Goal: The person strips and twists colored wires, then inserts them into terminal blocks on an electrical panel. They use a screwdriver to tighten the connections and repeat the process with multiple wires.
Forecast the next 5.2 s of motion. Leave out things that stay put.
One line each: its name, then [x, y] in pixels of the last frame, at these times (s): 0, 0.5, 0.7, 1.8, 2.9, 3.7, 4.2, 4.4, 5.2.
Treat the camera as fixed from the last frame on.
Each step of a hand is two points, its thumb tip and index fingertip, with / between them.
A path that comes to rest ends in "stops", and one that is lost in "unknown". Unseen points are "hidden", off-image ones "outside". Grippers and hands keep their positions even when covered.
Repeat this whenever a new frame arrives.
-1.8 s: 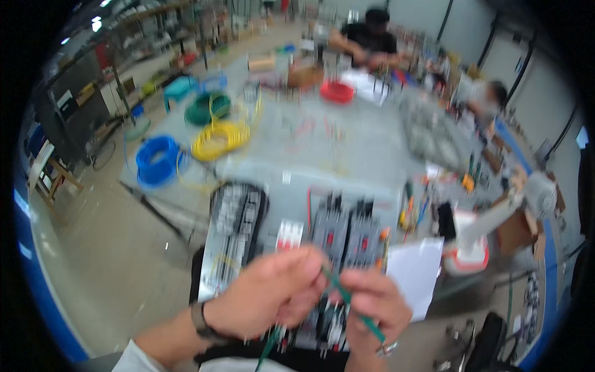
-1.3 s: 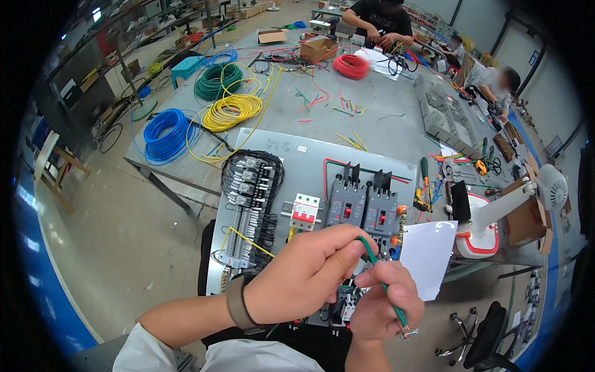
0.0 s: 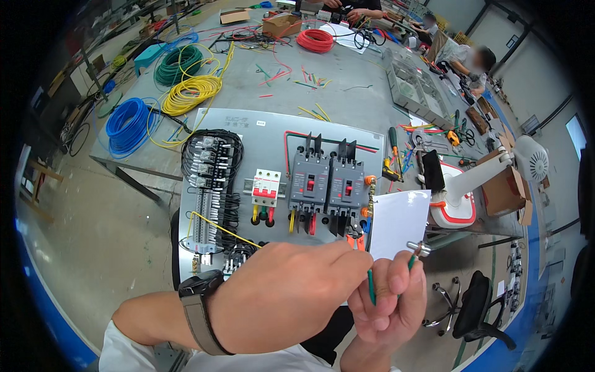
green wire pair with terminal bolt: [371, 282] [367, 285] [356, 281] [350, 282] [309, 300] [378, 286] [402, 242] [406, 231] [374, 199]
left hand: [331, 290]/[361, 267] [327, 284]/[352, 266] [322, 279]/[345, 262] [323, 280]/[342, 263] [336, 274]/[337, 262] [300, 273]/[315, 261] [321, 238]/[326, 228] [328, 233]/[326, 223] [308, 216]/[316, 211]
right hand: [423, 260]/[394, 282] [406, 257]/[378, 284] [406, 262]/[373, 274] [384, 257]/[361, 271] [309, 304]/[292, 297] [431, 323]/[417, 303] [487, 290]/[468, 219] [494, 295]/[475, 215] [426, 213]/[398, 175]

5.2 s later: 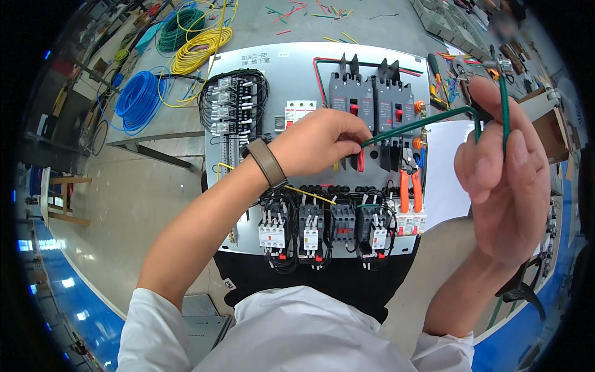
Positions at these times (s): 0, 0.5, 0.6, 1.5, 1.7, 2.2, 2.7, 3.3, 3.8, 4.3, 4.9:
green wire pair with terminal bolt: [437, 118] [446, 120] [452, 117] [488, 115] [476, 118] [422, 125] [385, 150] [356, 161] [353, 170] [353, 171] [347, 163]
left hand: [355, 149]/[363, 142] [366, 147]/[379, 142] [372, 147]/[385, 142] [390, 156]/[386, 144] [391, 147]/[385, 133] [362, 151]/[355, 150] [349, 154]/[353, 151] [333, 164]/[334, 156] [340, 183]/[336, 181] [349, 185]/[343, 186] [343, 174]/[336, 180]
right hand: [519, 126]/[468, 81] [537, 131]/[494, 77] [547, 122]/[509, 70] [564, 118]/[530, 73] [571, 139]/[529, 69] [500, 149]/[443, 100] [429, 163]/[395, 139] [364, 157]/[358, 159] [360, 157]/[358, 156] [359, 160]/[364, 160] [355, 150]/[362, 154]

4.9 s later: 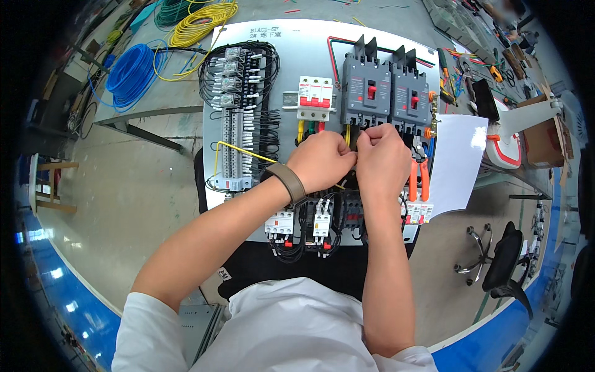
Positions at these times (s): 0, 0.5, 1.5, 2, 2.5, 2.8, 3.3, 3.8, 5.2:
green wire pair with terminal bolt: [356, 147] [360, 150] [356, 152] [357, 140] [360, 138] stops
yellow and black T-handle wrench: [446, 95] [446, 95] [446, 95] [446, 95] [446, 91] [507, 65] [410, 129] [402, 133] [416, 135]
left hand: [352, 158]/[343, 164] [354, 162]/[345, 164] [365, 184]/[363, 163] [361, 178]/[361, 149] [361, 177]/[362, 146] [354, 181]/[363, 145] [357, 180]/[366, 144] [358, 179]/[366, 145] [364, 176]/[367, 147]
right hand: [365, 134]/[371, 139] [367, 133]/[377, 141] [364, 137]/[378, 149] [407, 118]/[405, 126] [445, 96]/[439, 83] [510, 74]/[506, 63] [439, 146]/[422, 127] [436, 156]/[415, 140] [380, 142]/[399, 118]

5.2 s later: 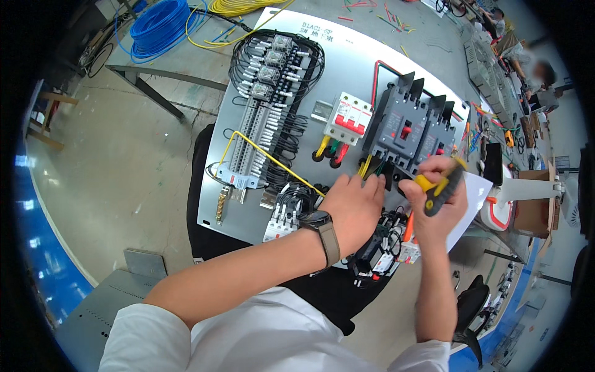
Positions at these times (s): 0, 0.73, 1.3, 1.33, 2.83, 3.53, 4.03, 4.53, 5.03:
yellow and black T-handle wrench: [433, 187] [429, 190] [436, 176] [439, 169] [425, 169] [425, 180] [420, 162] [430, 146] [427, 179]
left hand: [368, 207]/[379, 179] [367, 204]/[378, 177] [371, 205]/[381, 177] [371, 205]/[381, 177] [366, 212]/[375, 174] [372, 215]/[378, 177] [374, 212]/[378, 172] [378, 200]/[370, 182] [381, 202]/[374, 172]
right hand: [399, 184]/[424, 166] [398, 173]/[398, 164] [399, 167]/[404, 161] [399, 165]/[404, 160] [434, 177]/[439, 133] [444, 222]/[434, 181] [418, 172]/[421, 149] [405, 153]/[399, 133] [425, 187]/[431, 147]

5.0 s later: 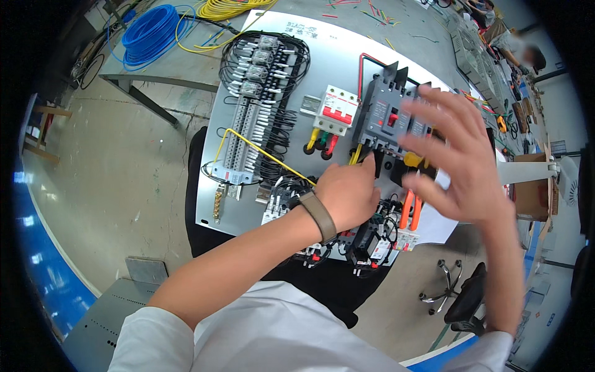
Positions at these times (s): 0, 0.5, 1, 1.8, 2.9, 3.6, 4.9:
yellow and black T-handle wrench: [414, 160] [409, 176] [414, 172] [405, 163] [385, 179] [502, 153] [459, 145]
left hand: [375, 191]/[366, 163] [370, 188]/[366, 163] [366, 184]/[370, 163] [361, 206]/[363, 175] [360, 201]/[362, 189] [360, 202]/[356, 160] unknown
right hand: [414, 169]/[416, 129] [414, 169]/[422, 165] [406, 147]/[399, 136] [403, 164]/[410, 159] [391, 166]/[393, 144] [490, 152]/[499, 131] [376, 183]/[379, 176]

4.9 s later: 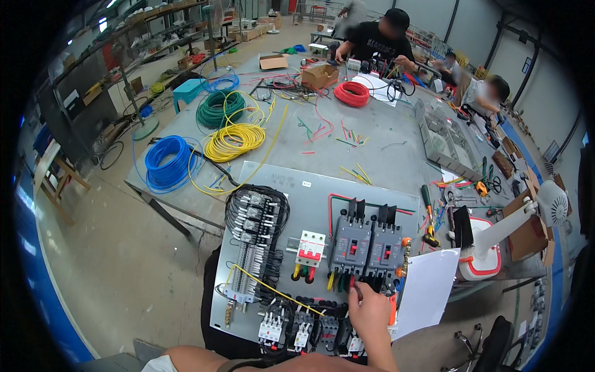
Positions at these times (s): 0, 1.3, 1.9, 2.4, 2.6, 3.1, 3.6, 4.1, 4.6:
right hand: [353, 292]/[357, 286] [358, 290]/[357, 288] [359, 289]/[357, 287] [360, 293]/[358, 289] [369, 296]/[367, 293] [365, 300]/[366, 295] stops

